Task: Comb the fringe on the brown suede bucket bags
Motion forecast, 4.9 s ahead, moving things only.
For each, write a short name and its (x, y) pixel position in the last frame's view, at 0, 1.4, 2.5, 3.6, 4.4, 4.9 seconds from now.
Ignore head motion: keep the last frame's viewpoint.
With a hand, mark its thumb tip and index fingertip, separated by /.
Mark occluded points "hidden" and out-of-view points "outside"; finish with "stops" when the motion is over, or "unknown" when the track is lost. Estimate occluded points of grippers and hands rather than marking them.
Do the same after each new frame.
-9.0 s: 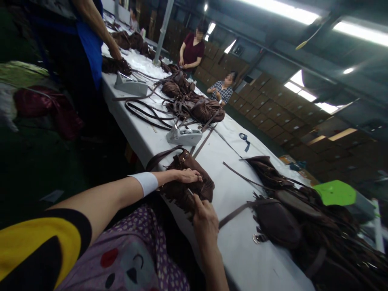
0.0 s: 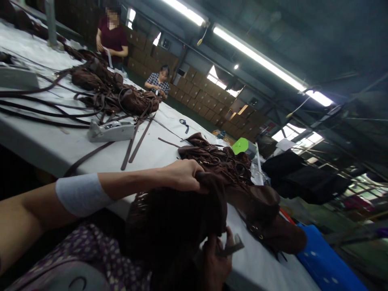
brown suede fringed bucket bag: (179, 220) (134, 206) (139, 197) (137, 193) stops
small pale comb: hidden (160, 191) (157, 202) (173, 206) (159, 202) (165, 197)
left hand: (204, 189)/(201, 187) (162, 186)/(157, 178) (170, 185)/(166, 178) (157, 196)/(159, 198) (167, 187)/(171, 183) (158, 202)/(164, 194)

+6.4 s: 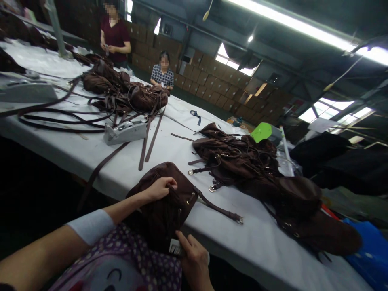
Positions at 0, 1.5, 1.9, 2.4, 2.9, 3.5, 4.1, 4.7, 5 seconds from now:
small pale comb: (178, 248) (151, 181) (152, 181) (140, 225) (148, 205) (157, 181) (144, 225) (140, 240) (120, 283)
left hand: (174, 189)/(177, 190) (140, 177)/(146, 179) (142, 183)/(148, 181) (136, 222)/(134, 226) unknown
right hand: (185, 243)/(180, 233) (165, 181)/(167, 171) (160, 180)/(161, 171) (159, 179)/(161, 170) (162, 176)/(165, 168) (163, 178)/(164, 173) (164, 175)/(165, 173) (139, 189)/(150, 173) (142, 184)/(154, 172)

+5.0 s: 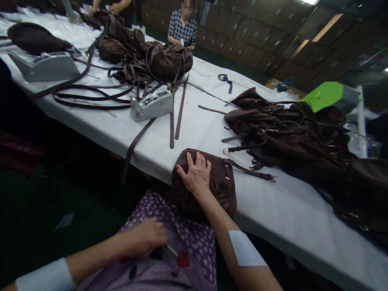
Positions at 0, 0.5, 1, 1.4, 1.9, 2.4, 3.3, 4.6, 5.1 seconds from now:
small pale comb: (170, 250) (182, 198) (173, 182) (163, 165) (192, 197) (167, 218) (204, 192) (165, 273) (173, 177)
left hand: (160, 231)/(163, 237) (172, 194)/(177, 196) unknown
right hand: (178, 165)/(188, 151) (179, 163)/(189, 151) (182, 158)/(192, 148) (168, 180)/(173, 157) (198, 164)/(203, 155) (200, 161)/(206, 154) (213, 168)/(216, 158) (203, 167)/(209, 161) (226, 167)/(235, 169)

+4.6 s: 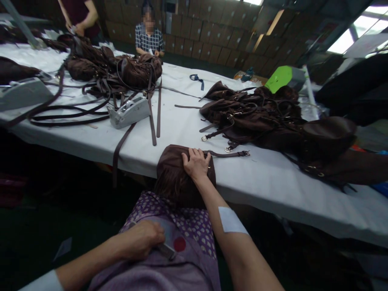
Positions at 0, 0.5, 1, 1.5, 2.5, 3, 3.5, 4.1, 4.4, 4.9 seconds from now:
brown suede fringed bucket bag: (185, 176) (190, 172) (177, 156) (173, 157) (175, 161) (171, 164) (171, 166) stops
small pale comb: (166, 250) (157, 167) (152, 151) (183, 151) (184, 161) (171, 174) (162, 187) (141, 187) (150, 157) (185, 154)
left hand: (155, 235)/(157, 239) (160, 166)/(162, 167) (155, 145)/(154, 149) (182, 150)/(182, 154) (178, 159)/(176, 162) (165, 173)/(161, 176) (151, 187)/(155, 191) (134, 191)/(137, 195) (149, 160)/(149, 165) (176, 155)/(178, 158)
right hand: (184, 154)/(189, 149) (204, 151)/(214, 152) (183, 130)/(185, 127) (200, 170)/(193, 168) (200, 149)/(195, 145) (185, 150)/(184, 144) (178, 148)/(180, 144) (166, 148)/(174, 139) (155, 167)/(162, 149) (193, 147)/(192, 141)

